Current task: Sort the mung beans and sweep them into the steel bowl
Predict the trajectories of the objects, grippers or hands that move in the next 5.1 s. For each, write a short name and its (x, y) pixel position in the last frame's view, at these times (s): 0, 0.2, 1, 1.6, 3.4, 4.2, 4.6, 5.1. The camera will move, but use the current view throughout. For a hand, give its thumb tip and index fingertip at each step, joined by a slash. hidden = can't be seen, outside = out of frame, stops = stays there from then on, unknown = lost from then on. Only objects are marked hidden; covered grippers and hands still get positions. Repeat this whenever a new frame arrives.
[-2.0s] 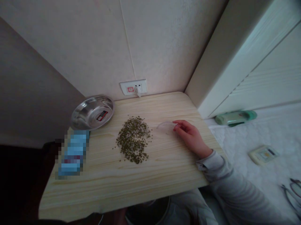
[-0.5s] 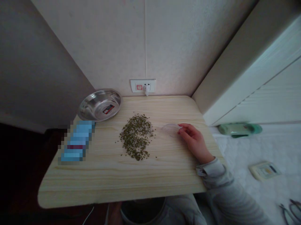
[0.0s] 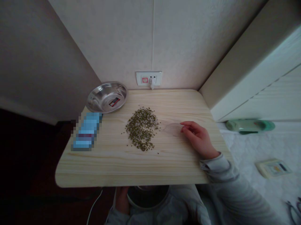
clear plastic protractor: (174, 129) (168, 142) (166, 152) (161, 165) (162, 134) (158, 141) (158, 143) (157, 145)
left hand: (128, 182)/(130, 181) (127, 185)/(130, 181) (130, 189)/(132, 182) stops
right hand: (183, 130)/(180, 125) (180, 144)/(176, 138) (178, 153)/(173, 147) (172, 164)/(167, 158) (172, 132)/(165, 128) (169, 139)/(163, 135) (168, 141)/(163, 137) (168, 143)/(162, 138)

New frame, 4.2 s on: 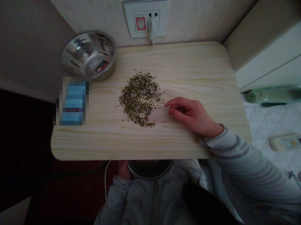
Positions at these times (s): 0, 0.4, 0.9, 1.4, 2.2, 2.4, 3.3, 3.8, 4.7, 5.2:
clear plastic protractor: (159, 115) (159, 116) (157, 119) (157, 121) (161, 122) (170, 113) (156, 153) (168, 119) (162, 126) (159, 126)
steel bowl with mung beans: (150, 167) (151, 167) (151, 166) (151, 165) (152, 166) (152, 165) (154, 165) (153, 162) (148, 160) (147, 161)
right hand: (173, 112)/(166, 108) (172, 114)/(165, 110) (172, 116)/(164, 111) (171, 118)/(164, 114) (173, 117)/(167, 113) (187, 112)/(181, 105) (174, 155)/(169, 147) (185, 123)/(180, 114) (179, 126)/(172, 118) (172, 126)/(166, 119)

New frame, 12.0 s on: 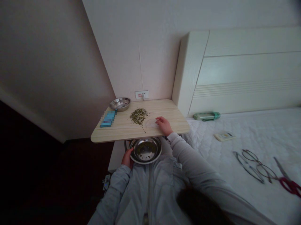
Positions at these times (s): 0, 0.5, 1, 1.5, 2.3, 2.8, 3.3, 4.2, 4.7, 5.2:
clear plastic protractor: (151, 124) (151, 124) (148, 126) (148, 127) (147, 129) (147, 130) (147, 129) (148, 129) (151, 129) (150, 129)
right hand: (158, 123)/(155, 120) (157, 123)/(155, 121) (156, 124)/(153, 122) (155, 125)/(153, 123) (153, 127)/(151, 126) (153, 128)/(151, 126) (153, 128)/(151, 126) (154, 127)/(152, 125) stops

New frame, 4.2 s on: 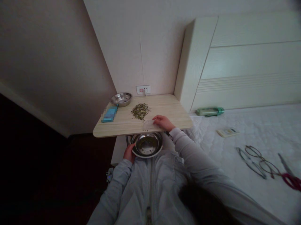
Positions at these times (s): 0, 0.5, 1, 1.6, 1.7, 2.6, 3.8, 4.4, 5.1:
clear plastic protractor: (149, 124) (152, 125) (152, 125) (151, 124) (151, 124) (149, 123) (149, 117) (148, 119) (147, 121)
right hand: (155, 123)/(153, 121) (157, 121)/(155, 120) (157, 122)/(155, 121) (157, 121)/(155, 120) (157, 121)/(155, 120) (155, 121)/(153, 119) (155, 117)/(153, 114) (155, 118)/(152, 115) (154, 119)/(152, 117)

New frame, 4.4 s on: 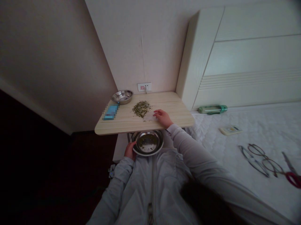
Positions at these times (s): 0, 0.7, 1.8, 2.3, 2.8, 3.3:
clear plastic protractor: (149, 117) (148, 118) (145, 124) (151, 116) stops
right hand: (156, 115)/(154, 113) (155, 117)/(153, 115) (151, 124)/(149, 121) (157, 116)/(155, 114) (159, 116)/(157, 114) (156, 117)/(155, 114)

